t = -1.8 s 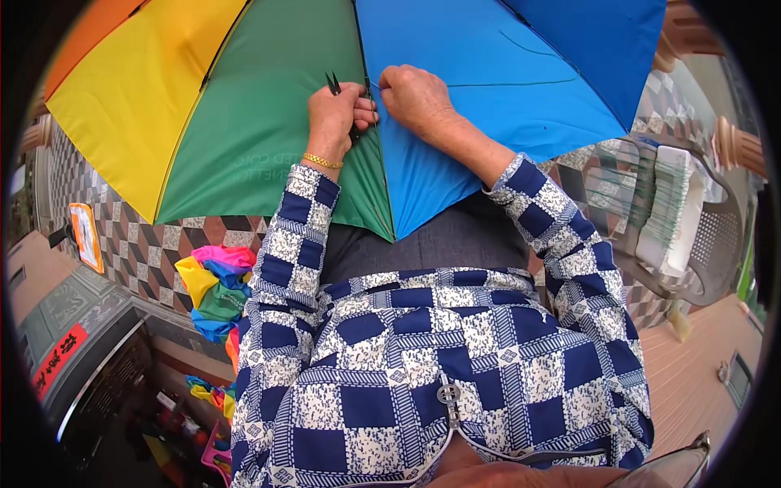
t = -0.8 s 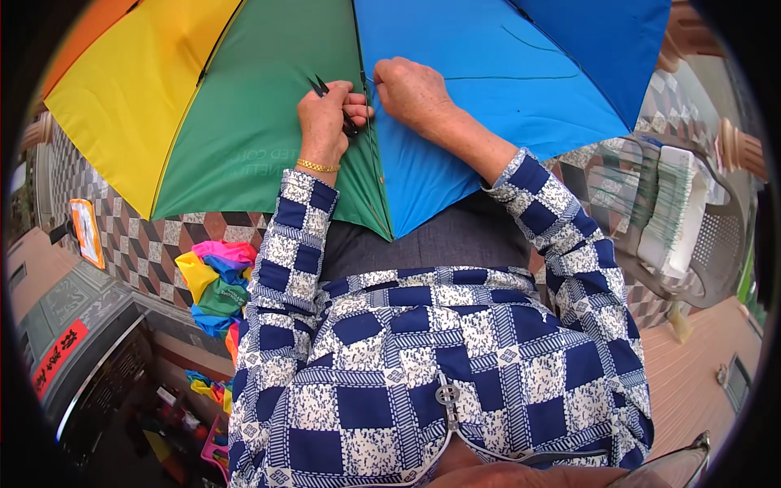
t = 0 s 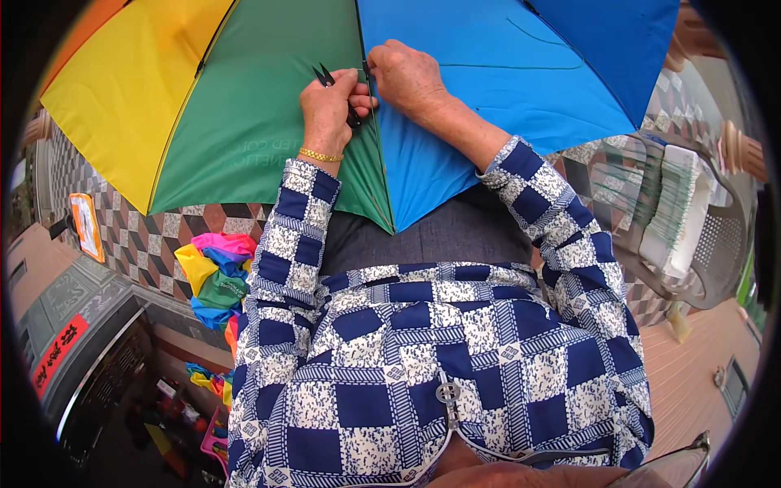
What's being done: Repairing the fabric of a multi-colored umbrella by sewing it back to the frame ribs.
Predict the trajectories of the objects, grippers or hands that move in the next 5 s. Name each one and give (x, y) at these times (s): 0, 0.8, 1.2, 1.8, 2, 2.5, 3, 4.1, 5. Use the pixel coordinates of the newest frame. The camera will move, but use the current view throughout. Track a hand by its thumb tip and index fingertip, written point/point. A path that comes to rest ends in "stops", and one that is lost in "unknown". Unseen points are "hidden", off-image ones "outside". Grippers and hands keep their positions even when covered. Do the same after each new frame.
needle with green thread: (369, 70) (353, 70) (352, 69) (363, 78) (375, 70) (473, 12) (608, 27) (377, 75) (369, 68)
left hand: (354, 71)/(355, 75) (340, 69)/(343, 72) (337, 69)/(345, 73) (353, 70)/(353, 75) (362, 71)/(362, 76) (353, 71)/(355, 76) (354, 77)/(357, 81) (348, 77)/(351, 80) (355, 70)/(358, 73)
right hand: (378, 65)/(375, 66) (367, 77)/(376, 82) (370, 78)/(377, 81) (373, 83)/(377, 83) (380, 71)/(378, 68) (498, 8)/(491, 8) (644, 32)/(640, 27) (393, 72)/(387, 74) (380, 67)/(378, 65)

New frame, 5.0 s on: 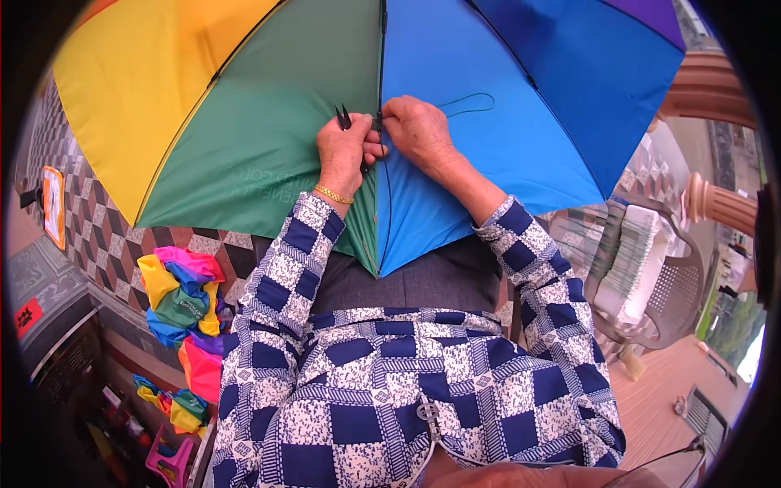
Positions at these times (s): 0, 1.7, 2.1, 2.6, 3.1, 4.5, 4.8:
right hand: (390, 119)/(388, 116) (399, 136)/(396, 137) (396, 139)/(396, 137) (383, 137)/(390, 141) (389, 141)/(396, 144) (407, 127)/(409, 119) (401, 125)/(401, 111)

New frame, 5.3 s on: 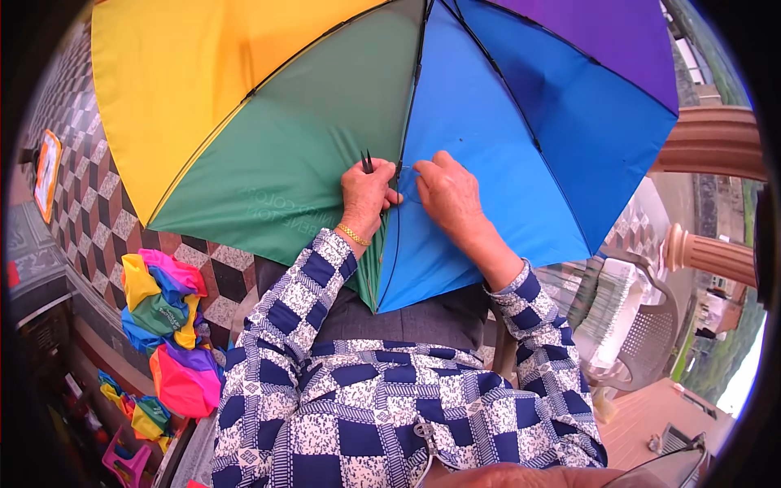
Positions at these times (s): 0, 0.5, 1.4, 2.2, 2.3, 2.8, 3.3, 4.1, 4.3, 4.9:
rainbow umbrella: (404, 137) (404, 140) (401, 149) (419, 155) stops
black thread snips: (371, 179) (368, 181) (365, 181) (412, 187) (412, 187) (412, 187) (412, 187) (403, 176) (397, 176) (347, 171)
needle with green thread: (412, 168) (418, 167) (615, 171) (463, 178) stops
left hand: (392, 163)/(389, 167) (385, 160)/(386, 167) (380, 160)/(380, 168) (395, 172)/(402, 158) (406, 164)/(428, 135) (465, 178)/(477, 138) (354, 145)/(373, 141) (399, 175)/(396, 155) (390, 176)/(395, 155) (359, 154)/(358, 151)
right hand: (421, 181)/(421, 178) (430, 165)/(428, 165) (625, 162)/(619, 163) (564, 253)/(561, 225) (621, 264)/(610, 216) (547, 133)/(525, 76) (521, 177)/(496, 162) (508, 170)/(489, 168) (499, 170)/(483, 166) (501, 225)/(503, 217)

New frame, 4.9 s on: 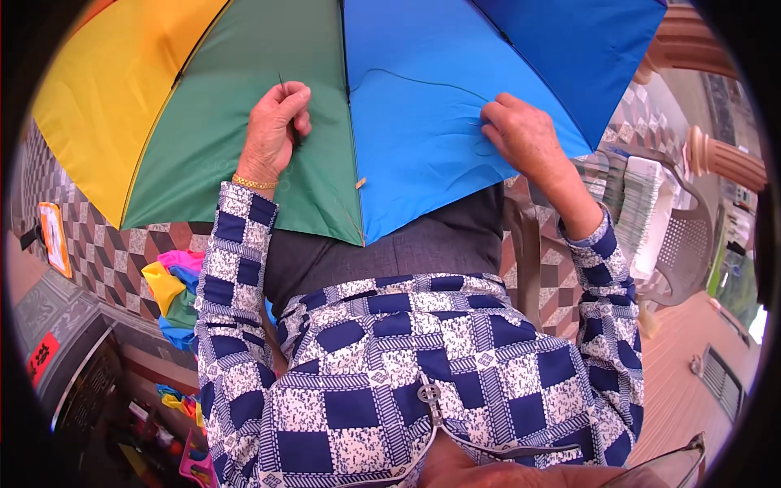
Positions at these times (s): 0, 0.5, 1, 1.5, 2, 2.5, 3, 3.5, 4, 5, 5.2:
black thread snips: (290, 112) (283, 116) (283, 116) (290, 119) (283, 119) (305, 103) (328, 89) (327, 91) (354, 102) (318, 82) (317, 81)
needle with green thread: (458, 88) (458, 88) (458, 88) (458, 88) (401, 140) (378, 123) (641, 77) (664, 95) (668, 90) (354, 74) (377, 69)
right hand: (489, 125)/(488, 116) (410, 117)/(394, 98) (371, 130)/(358, 120) (351, 150)/(330, 129) (401, 125)/(389, 120) (386, 136)/(385, 135) (648, 81)/(642, 78) (664, 100)/(665, 105) (666, 96)/(667, 96) (362, 80)/(356, 79) (394, 75)/(388, 81)

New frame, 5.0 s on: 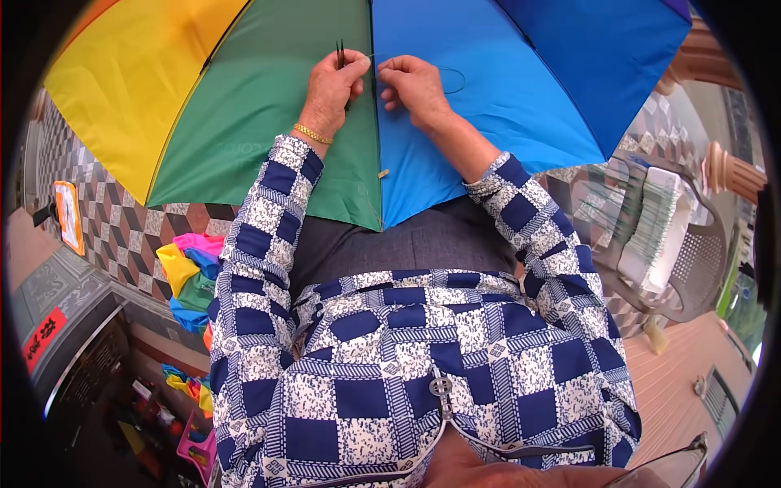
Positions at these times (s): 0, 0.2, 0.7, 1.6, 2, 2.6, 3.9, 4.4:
rainbow umbrella: (372, 59) (372, 59) (367, 72) (372, 83) (363, 77) (383, 59) (377, 66) (366, 67)
black thread snips: (342, 73) (341, 72) (362, 81) (367, 84) (361, 89) (348, 68) (372, 88) (368, 91)
needle with green thread: (377, 68) (399, 64) (559, 90) (581, 110) (654, 84) (412, 98) (612, 86) (674, 124)
left hand: (365, 59)/(366, 64) (363, 60)/(363, 66) (373, 80)/(367, 74) (382, 79)/(371, 70) (367, 85)/(363, 78) (377, 61)/(374, 65) (380, 84)/(377, 76) (373, 92)/(373, 82)
right hand: (385, 74)/(379, 72) (416, 70)/(410, 76) (563, 86)/(559, 90) (598, 105)/(584, 102) (666, 101)/(650, 90) (407, 97)/(402, 96) (603, 89)/(594, 88) (683, 125)/(676, 114)

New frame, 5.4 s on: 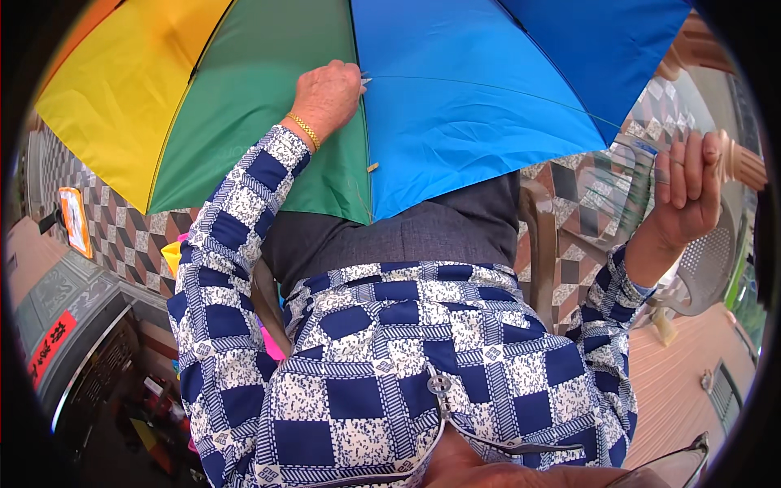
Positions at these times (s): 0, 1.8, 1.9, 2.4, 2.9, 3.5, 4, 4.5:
rainbow umbrella: (359, 61) (411, 35) (417, 34) (417, 62) (408, 82) stops
black thread snips: (349, 84) (339, 90) (346, 94) (342, 136) (344, 52) (348, 44) (351, 38) (357, 16)
needle with green thread: (689, 143) (501, 148) (511, 162) (501, 226) (425, 29) (389, 11) stops
left hand: (359, 89)/(347, 85) (347, 98)/(339, 94) (364, 97)/(355, 91) (361, 143)/(353, 138) (366, 31)/(366, 38) unknown
right hand: (714, 166)/(709, 155) (493, 165)/(489, 158) (521, 169)/(515, 163) (511, 226)/(509, 222) (437, 23)/(429, 19) (399, 10)/(396, 8) (395, 3)/(393, 4) (394, 2)/(392, 2)

